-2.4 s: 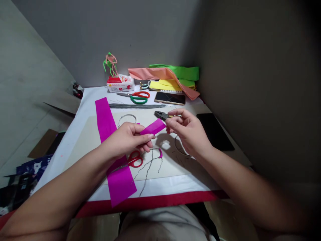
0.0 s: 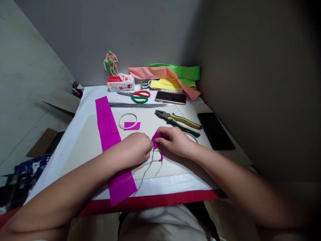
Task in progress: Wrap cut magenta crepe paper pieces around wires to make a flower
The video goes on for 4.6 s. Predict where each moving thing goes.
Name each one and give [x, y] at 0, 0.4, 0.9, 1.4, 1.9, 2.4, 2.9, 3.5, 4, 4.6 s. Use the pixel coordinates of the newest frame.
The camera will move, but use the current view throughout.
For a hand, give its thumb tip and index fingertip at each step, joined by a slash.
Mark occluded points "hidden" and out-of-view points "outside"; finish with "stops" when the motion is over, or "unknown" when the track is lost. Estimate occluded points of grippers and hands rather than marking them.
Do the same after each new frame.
small magenta crepe paper piece: [156, 139] [155, 139] [157, 140] [160, 141] [160, 141] [159, 140] [159, 136] [160, 131] stops
twisted wire frame with magenta wrap: [151, 160] [150, 156] [151, 158] [151, 158] [151, 157] [151, 156] [155, 158] [155, 154] [153, 149] [152, 149]
left hand: [148, 149]/[146, 155] [147, 146]/[144, 150] [148, 148]/[145, 151] [148, 148]/[146, 151] [149, 148]/[146, 150] [149, 146]/[146, 148] [157, 152]/[150, 153] [159, 147]/[158, 150] [156, 144]/[160, 144] [156, 145]/[159, 146]
right hand: [157, 140]/[157, 142] [157, 140]/[156, 142] [158, 141]/[160, 143] [158, 146]/[161, 148] [158, 147]/[162, 148] [157, 146]/[158, 147] [157, 142]/[155, 141] [159, 135]/[159, 137] [158, 134]/[156, 135] [159, 135]/[162, 139]

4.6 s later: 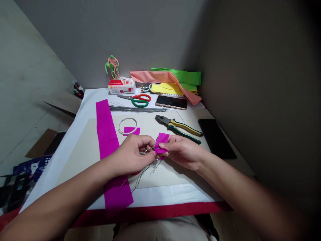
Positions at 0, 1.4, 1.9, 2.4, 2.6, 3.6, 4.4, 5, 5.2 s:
small magenta crepe paper piece: [161, 142] [164, 138] [160, 135] [160, 135] [160, 136] [161, 140] [157, 132] stops
twisted wire frame with magenta wrap: [151, 161] [154, 156] [152, 154] [152, 153] [153, 154] [152, 154] [151, 150] stops
left hand: [156, 154]/[159, 155] [160, 145]/[160, 148] [159, 143]/[159, 143] [160, 144]/[159, 149] [160, 146]/[159, 153] [161, 148]/[165, 150] [159, 142]/[154, 154] [158, 141]/[157, 151] [159, 141]/[154, 153]
right hand: [159, 145]/[162, 149] [159, 143]/[159, 144] [159, 140]/[160, 141] [160, 141]/[161, 142] [160, 140]/[164, 144] [167, 141]/[163, 143] [162, 146]/[161, 143] [155, 146]/[158, 133] [158, 144]/[161, 140]

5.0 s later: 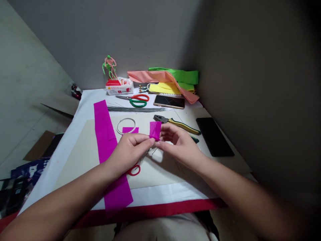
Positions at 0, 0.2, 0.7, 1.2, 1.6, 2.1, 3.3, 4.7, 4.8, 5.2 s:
small magenta crepe paper piece: [155, 131] [156, 132] [157, 133] [158, 135] [159, 139] [157, 152] [153, 154] [150, 147] [149, 147] [151, 142]
twisted wire frame with magenta wrap: [150, 149] [150, 149] [151, 154] [150, 155] [150, 156] [148, 161] [144, 161] [142, 150] stops
left hand: [156, 140]/[155, 150] [156, 140]/[152, 152] [156, 142]/[153, 154] [154, 143]/[155, 152] [156, 144]/[162, 147] [155, 148]/[159, 146] [153, 146]/[155, 151] [144, 146]/[141, 149] [142, 146]/[140, 150] [146, 143]/[146, 148]
right hand: [153, 145]/[155, 133] [155, 143]/[158, 139] [157, 143]/[161, 141] [158, 144]/[160, 141] [158, 143]/[158, 141] [163, 146]/[154, 148] [155, 150]/[156, 146] [158, 150]/[156, 151] [158, 151]/[156, 153] [160, 154]/[155, 152]

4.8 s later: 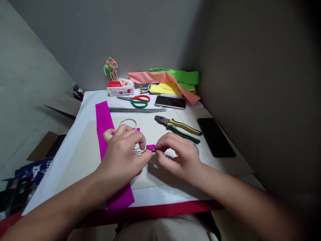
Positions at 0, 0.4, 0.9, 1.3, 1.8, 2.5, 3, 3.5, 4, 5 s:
small magenta crepe paper piece: [151, 147] [153, 143] [154, 142] [154, 138] [154, 139] [158, 143] [160, 141] [158, 137] [158, 135] [159, 140]
twisted wire frame with magenta wrap: [143, 151] [143, 149] [143, 147] [144, 143] [149, 154] [151, 159] [151, 152] [151, 154] [151, 152] [148, 159]
left hand: [144, 146]/[142, 150] [147, 144]/[147, 148] [158, 150]/[157, 148] [158, 145]/[158, 143] [157, 146]/[159, 145] [159, 152]/[162, 154] [161, 147]/[161, 146] [160, 146]/[159, 144] [159, 145]/[161, 148] [158, 147]/[156, 160]
right hand: [160, 151]/[158, 154] [161, 154]/[156, 152] [161, 152]/[156, 149] [164, 149]/[155, 147] [157, 143]/[158, 145] [158, 148]/[158, 145] [160, 141]/[162, 138] [159, 143]/[159, 138] [159, 142]/[162, 140] [164, 145]/[159, 146]

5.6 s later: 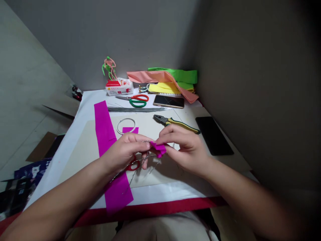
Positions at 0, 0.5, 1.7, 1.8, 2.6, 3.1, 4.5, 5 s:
small magenta crepe paper piece: [159, 148] [152, 152] [153, 151] [153, 151] [150, 148] [153, 145] [158, 146] [158, 146]
twisted wire frame with magenta wrap: [145, 157] [142, 159] [142, 158] [142, 159] [142, 150] [142, 153] [150, 164] [150, 163]
left hand: [153, 146]/[158, 152] [152, 145]/[157, 151] [157, 150]/[156, 154] [157, 150]/[156, 154] [148, 150]/[148, 151] [155, 151]/[155, 147] [158, 153]/[159, 152] [157, 154]/[157, 154]
right hand: [162, 145]/[154, 147] [163, 151]/[149, 152] [156, 146]/[156, 147] [157, 147]/[156, 148] [160, 151]/[153, 151] [160, 152]/[154, 150] [159, 143]/[161, 146] [155, 153]/[159, 148]

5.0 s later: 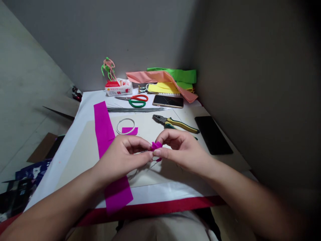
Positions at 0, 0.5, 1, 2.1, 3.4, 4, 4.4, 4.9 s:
small magenta crepe paper piece: [156, 146] [157, 141] [158, 147] [161, 145] [157, 140] [155, 141] [155, 139] [159, 145]
twisted wire frame with magenta wrap: [149, 163] [146, 152] [146, 156] [147, 155] [148, 158] [147, 154] [149, 156] [152, 165]
left hand: [156, 154]/[156, 154] [155, 149]/[158, 152] [157, 157]/[159, 161] [157, 158]/[158, 160] [156, 148]/[159, 152] [155, 148]/[159, 153] [154, 148]/[158, 152] [157, 153]/[161, 157]
right hand: [153, 153]/[157, 148] [154, 148]/[159, 143] [156, 154]/[156, 137] [155, 157]/[160, 150] [158, 139]/[157, 141] [159, 140]/[159, 143] [159, 143]/[160, 142] [168, 148]/[162, 144]

